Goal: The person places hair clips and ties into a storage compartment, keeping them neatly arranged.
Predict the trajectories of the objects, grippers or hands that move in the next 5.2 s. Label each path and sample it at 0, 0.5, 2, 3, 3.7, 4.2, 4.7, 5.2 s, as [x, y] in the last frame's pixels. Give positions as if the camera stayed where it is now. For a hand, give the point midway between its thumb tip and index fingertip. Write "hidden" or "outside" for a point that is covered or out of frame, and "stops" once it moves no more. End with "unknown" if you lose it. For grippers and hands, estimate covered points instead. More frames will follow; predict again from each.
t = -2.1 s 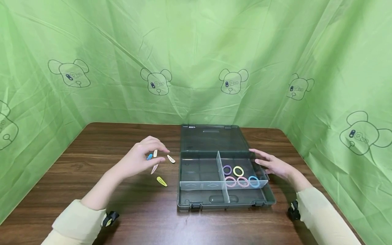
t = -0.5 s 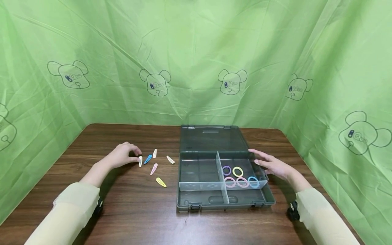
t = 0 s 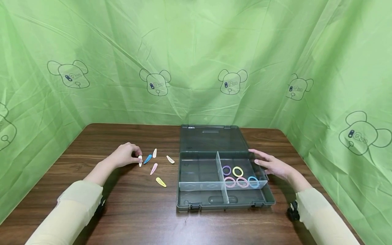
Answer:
white hair clip: [140, 161] [140, 162] [149, 159] [177, 155] [189, 168] [190, 175] [190, 180] [189, 180]
left hand: [138, 161] [139, 160] [151, 154] [180, 155] [193, 169] [195, 176] [193, 181] [192, 181]

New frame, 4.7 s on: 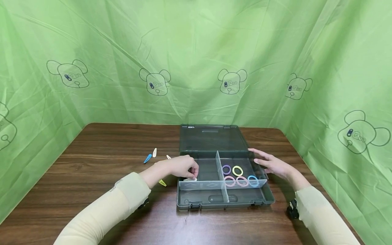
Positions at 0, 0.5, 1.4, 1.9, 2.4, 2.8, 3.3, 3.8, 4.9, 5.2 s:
yellow hair clip: [162, 182] [162, 182] [162, 182] [162, 182] [162, 182] [162, 182] [161, 182] [161, 183] [165, 166] [170, 163]
left hand: [193, 180] [192, 180] [191, 173] [178, 167] [167, 172] [159, 178] [158, 182] [158, 183] [162, 164] [168, 160]

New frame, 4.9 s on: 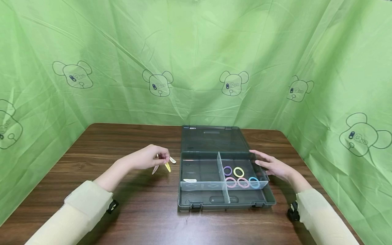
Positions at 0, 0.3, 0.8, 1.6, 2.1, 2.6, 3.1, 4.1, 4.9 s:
yellow hair clip: [167, 166] [172, 163] [181, 159] [192, 165] [194, 172] [192, 173] [192, 172] [191, 175] [191, 175]
left hand: [164, 164] [170, 160] [181, 156] [193, 162] [196, 170] [196, 171] [194, 172] [191, 176] [191, 170]

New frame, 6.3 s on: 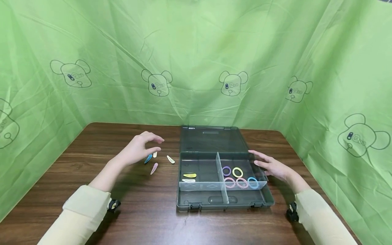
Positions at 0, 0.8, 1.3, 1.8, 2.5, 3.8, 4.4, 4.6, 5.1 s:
blue hair clip: [148, 159] [148, 159] [149, 159] [148, 158] [150, 159] [149, 159] [154, 154] [156, 152] [165, 148]
left hand: [159, 146] [147, 151] [146, 157] [146, 160] [146, 160] [143, 159] [148, 154] [151, 153] [160, 148]

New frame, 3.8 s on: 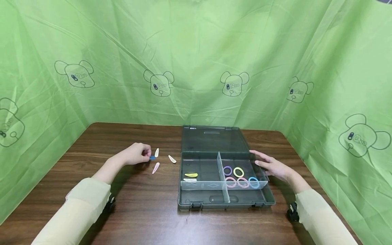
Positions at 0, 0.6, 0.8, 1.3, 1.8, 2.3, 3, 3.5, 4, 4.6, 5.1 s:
blue hair clip: [151, 158] [156, 153] [158, 151] [167, 147] [179, 147] [191, 152] [194, 162] [193, 168] stops
left hand: [145, 158] [150, 154] [153, 152] [162, 148] [174, 147] [187, 152] [191, 162] [191, 168] [190, 168] [190, 167] [190, 164]

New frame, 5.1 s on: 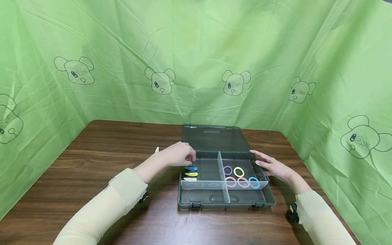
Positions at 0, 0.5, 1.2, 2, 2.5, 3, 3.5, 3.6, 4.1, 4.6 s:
left hand: [191, 163] [178, 156] [162, 158] [157, 160] [155, 163] [155, 164] [155, 164] [155, 164] [156, 163] [161, 158]

